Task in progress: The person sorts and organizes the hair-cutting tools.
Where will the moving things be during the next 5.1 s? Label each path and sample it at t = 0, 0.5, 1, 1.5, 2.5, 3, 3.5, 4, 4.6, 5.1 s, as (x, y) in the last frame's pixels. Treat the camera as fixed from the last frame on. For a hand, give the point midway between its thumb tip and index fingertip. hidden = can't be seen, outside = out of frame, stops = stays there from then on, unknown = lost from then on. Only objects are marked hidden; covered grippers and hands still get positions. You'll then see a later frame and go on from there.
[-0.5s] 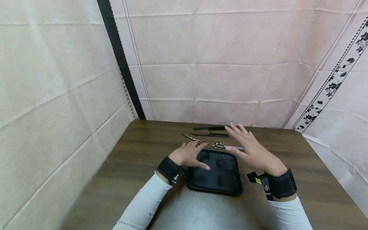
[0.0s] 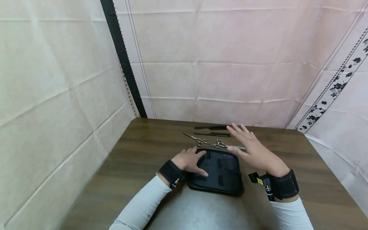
left hand: (205, 162) (199, 166) (196, 167) (196, 167) (197, 172) (196, 168) unknown

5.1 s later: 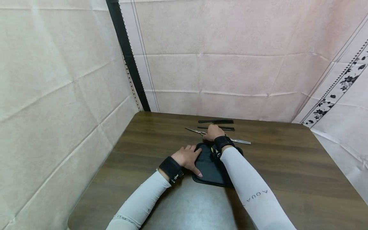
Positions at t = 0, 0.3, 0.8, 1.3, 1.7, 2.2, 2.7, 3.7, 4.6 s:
silver pointed cutting scissors: (200, 132) (200, 133) (201, 134) (202, 134) (203, 137) (209, 142) (219, 151) (234, 155) (241, 159)
right hand: (205, 138) (205, 138) (207, 138) (211, 139) (213, 142) (221, 147) (231, 155) (246, 161) (254, 162)

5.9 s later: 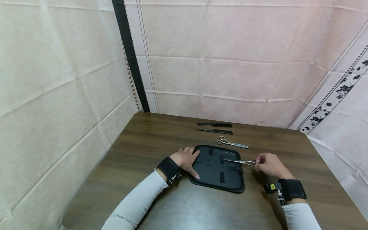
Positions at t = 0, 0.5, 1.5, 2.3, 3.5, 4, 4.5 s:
silver pointed cutting scissors: (243, 162) (242, 162) (238, 161) (232, 160) (229, 159) stops
right hand: (255, 166) (253, 167) (248, 165) (244, 164) (240, 163) stops

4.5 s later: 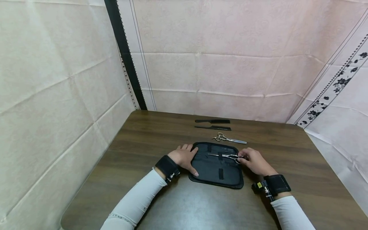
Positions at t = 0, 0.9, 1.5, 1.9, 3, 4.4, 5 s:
silver pointed cutting scissors: (225, 156) (224, 156) (224, 156) (224, 156) (222, 156) (217, 155) (217, 155)
right hand: (237, 158) (236, 158) (235, 158) (234, 158) (233, 158) (227, 158) (228, 158)

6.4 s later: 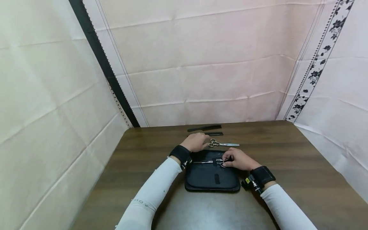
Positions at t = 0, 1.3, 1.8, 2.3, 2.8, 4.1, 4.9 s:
silver thinning shears: (223, 144) (223, 144) (221, 144) (216, 145) (207, 144) (191, 149) (186, 156)
left hand: (208, 142) (212, 143) (209, 144) (203, 146) (196, 145) (179, 152) (173, 157)

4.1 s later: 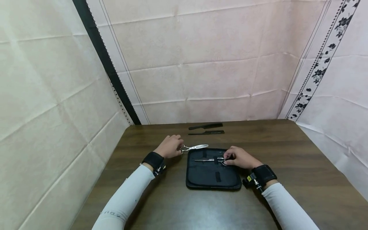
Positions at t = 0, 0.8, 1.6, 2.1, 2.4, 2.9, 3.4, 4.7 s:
silver thinning shears: (193, 148) (187, 155) (185, 156) (185, 155) (185, 155) (187, 155) (188, 154) (191, 154)
left hand: (180, 150) (174, 155) (177, 156) (175, 159) (175, 158) (175, 156) (176, 156) (181, 155)

